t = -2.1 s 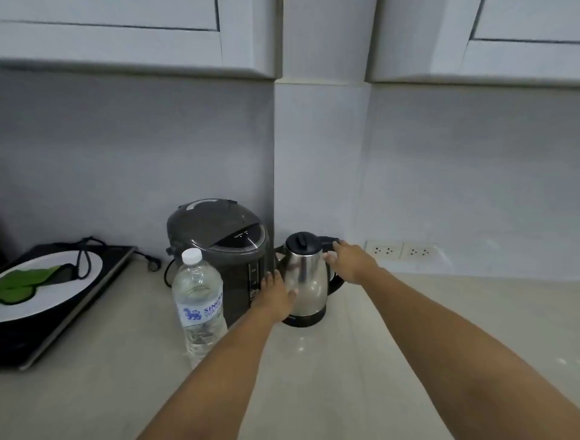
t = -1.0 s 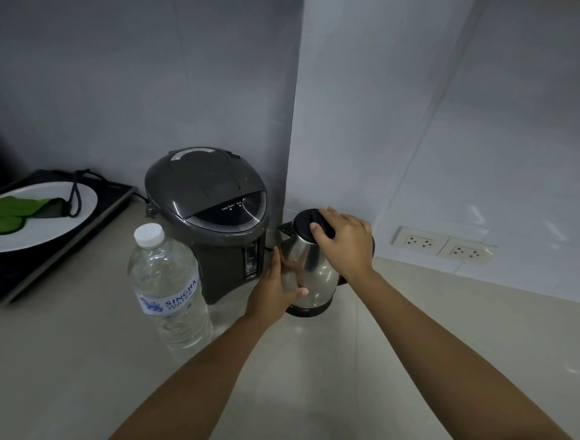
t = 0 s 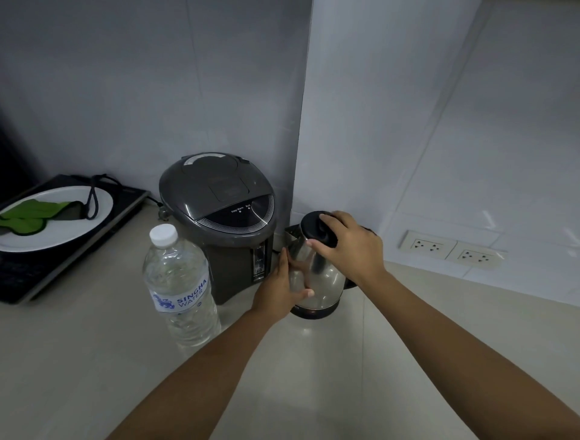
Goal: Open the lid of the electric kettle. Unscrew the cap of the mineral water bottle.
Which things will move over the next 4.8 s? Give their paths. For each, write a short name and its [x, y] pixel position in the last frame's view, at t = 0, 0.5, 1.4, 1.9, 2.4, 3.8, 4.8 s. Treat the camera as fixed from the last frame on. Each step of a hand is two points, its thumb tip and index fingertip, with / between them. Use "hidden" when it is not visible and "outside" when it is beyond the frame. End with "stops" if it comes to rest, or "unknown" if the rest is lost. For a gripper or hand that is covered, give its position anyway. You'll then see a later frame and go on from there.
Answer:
stainless steel electric kettle: [317, 267] [318, 268] [319, 269] [319, 268] [315, 271] [297, 395] [273, 400]
left hand: [313, 291]/[283, 246] [311, 291]/[283, 246] [320, 284]/[282, 242] [321, 286]/[286, 237] [316, 293]/[283, 241] [301, 411]/[256, 331] [190, 329]/[166, 286]
right hand: [308, 239]/[324, 216] [340, 217]/[331, 197] [355, 261]/[387, 232] [340, 262]/[380, 235] [336, 269]/[386, 238] [324, 395]/[390, 347] [218, 281]/[227, 264]

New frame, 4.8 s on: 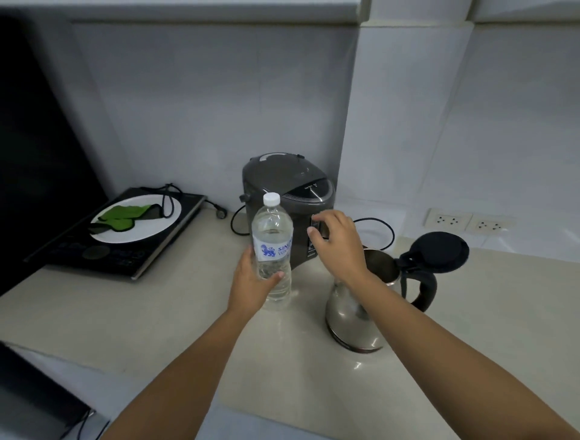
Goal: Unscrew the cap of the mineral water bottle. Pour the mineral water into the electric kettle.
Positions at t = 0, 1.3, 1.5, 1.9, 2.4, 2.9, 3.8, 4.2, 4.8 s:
clear plastic water bottle: [273, 250] [276, 270] [275, 270] [276, 269] [276, 271] [276, 264] [276, 267] stops
white bottle cap: [271, 199] [272, 212] [271, 213] [272, 213] [270, 215] [303, 237] [291, 351] stops
left hand: [284, 274]/[261, 246] [282, 291]/[266, 266] [281, 292]/[266, 267] [281, 293]/[265, 266] [280, 293]/[266, 267] [280, 292]/[265, 269] [274, 297]/[256, 269] [278, 260]/[252, 223] [288, 259]/[268, 224]
right hand: [311, 228]/[313, 219] [269, 213]/[267, 210] [266, 215]/[261, 210] [268, 216]/[266, 199] [269, 215]/[258, 209] [301, 237]/[306, 223] [295, 361]/[284, 341] [257, 299]/[289, 267] [256, 280]/[283, 267]

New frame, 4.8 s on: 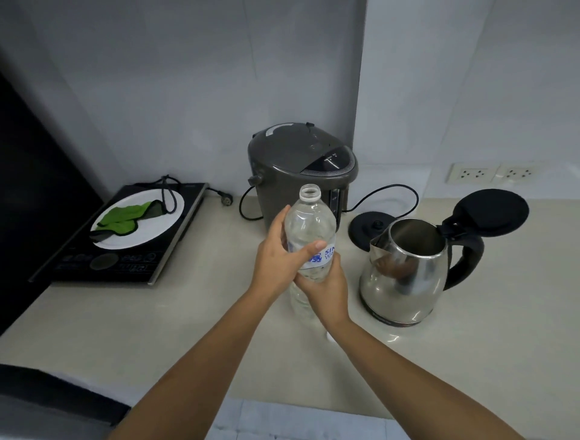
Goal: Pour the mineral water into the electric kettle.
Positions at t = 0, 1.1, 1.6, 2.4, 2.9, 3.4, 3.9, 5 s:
stainless steel electric kettle: [407, 273] [407, 273] [411, 279] [412, 279] [414, 280] [413, 284] [415, 281] [419, 283]
clear plastic water bottle: [311, 251] [501, 324] [522, 334] [545, 337] [553, 331] [551, 333] [557, 328] [559, 326]
left hand: [325, 244]/[291, 208] [407, 282]/[363, 250] [419, 284]/[384, 255] [415, 281]/[378, 251] [416, 283]/[381, 253] [414, 287]/[380, 255] [415, 283]/[379, 250] [415, 282]/[376, 250]
right hand: [288, 271]/[315, 251] [480, 337]/[512, 319] [505, 349]/[510, 296] [529, 347]/[528, 286] [538, 341]/[535, 279] [535, 343]/[532, 282] [541, 337]/[536, 274] [543, 336]/[537, 274]

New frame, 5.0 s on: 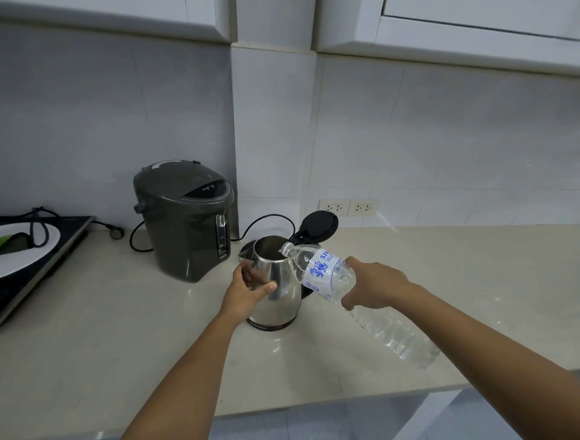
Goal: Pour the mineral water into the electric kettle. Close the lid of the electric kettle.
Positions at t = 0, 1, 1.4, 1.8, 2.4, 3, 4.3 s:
clear plastic water bottle: [354, 298] [356, 297] [357, 296] [357, 296] [348, 309] [284, 307] [164, 260]
white bottle cap: hidden hidden hidden hidden hidden [216, 351] [118, 215]
left hand: [275, 285]/[249, 263] [275, 286]/[251, 264] [275, 286]/[250, 264] [275, 286]/[250, 264] [270, 288]/[252, 265] [220, 356]/[218, 337] [116, 225]/[117, 207]
right hand: [344, 305]/[344, 265] [346, 302]/[346, 263] [346, 302]/[346, 263] [347, 302]/[346, 262] [334, 318]/[341, 279] [275, 327]/[285, 283] [146, 288]/[173, 247]

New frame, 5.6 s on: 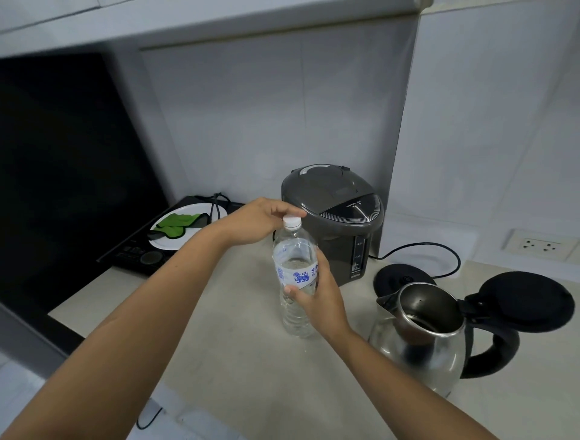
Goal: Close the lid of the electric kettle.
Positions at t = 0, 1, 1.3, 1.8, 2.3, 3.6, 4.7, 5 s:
left hand: [286, 223]/[306, 214] [296, 221]/[288, 215] [292, 224]/[297, 213] [280, 250]/[285, 219] [336, 341]/[333, 300] [417, 366]/[401, 333] [417, 367]/[399, 324] [417, 365]/[395, 322]
right hand: [285, 290]/[311, 248] [281, 285]/[312, 245] [282, 289]/[312, 249] [296, 304]/[324, 272] [405, 376]/[418, 348] [497, 299]/[500, 263] [430, 296]/[420, 277] [432, 303]/[422, 287]

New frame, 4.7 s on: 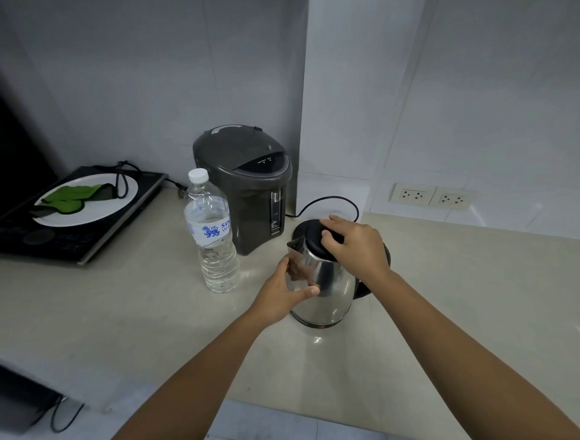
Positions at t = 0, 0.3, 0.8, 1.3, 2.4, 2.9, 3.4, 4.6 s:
stainless steel electric kettle: [324, 277] [321, 278] [322, 277] [321, 278] [328, 258] [331, 217] [327, 211] [324, 217]
left hand: [319, 290]/[305, 260] [319, 289]/[303, 260] [319, 286]/[302, 251] [320, 289]/[304, 255] [326, 281]/[304, 240] [333, 230]/[304, 198] [330, 221]/[301, 194] [326, 227]/[296, 197]
right hand: [326, 232]/[319, 218] [329, 238]/[322, 227] [308, 246]/[318, 226] [315, 250]/[325, 224] [352, 247]/[390, 227] [352, 200]/[377, 183] [349, 190]/[370, 177] [365, 172]/[363, 192]

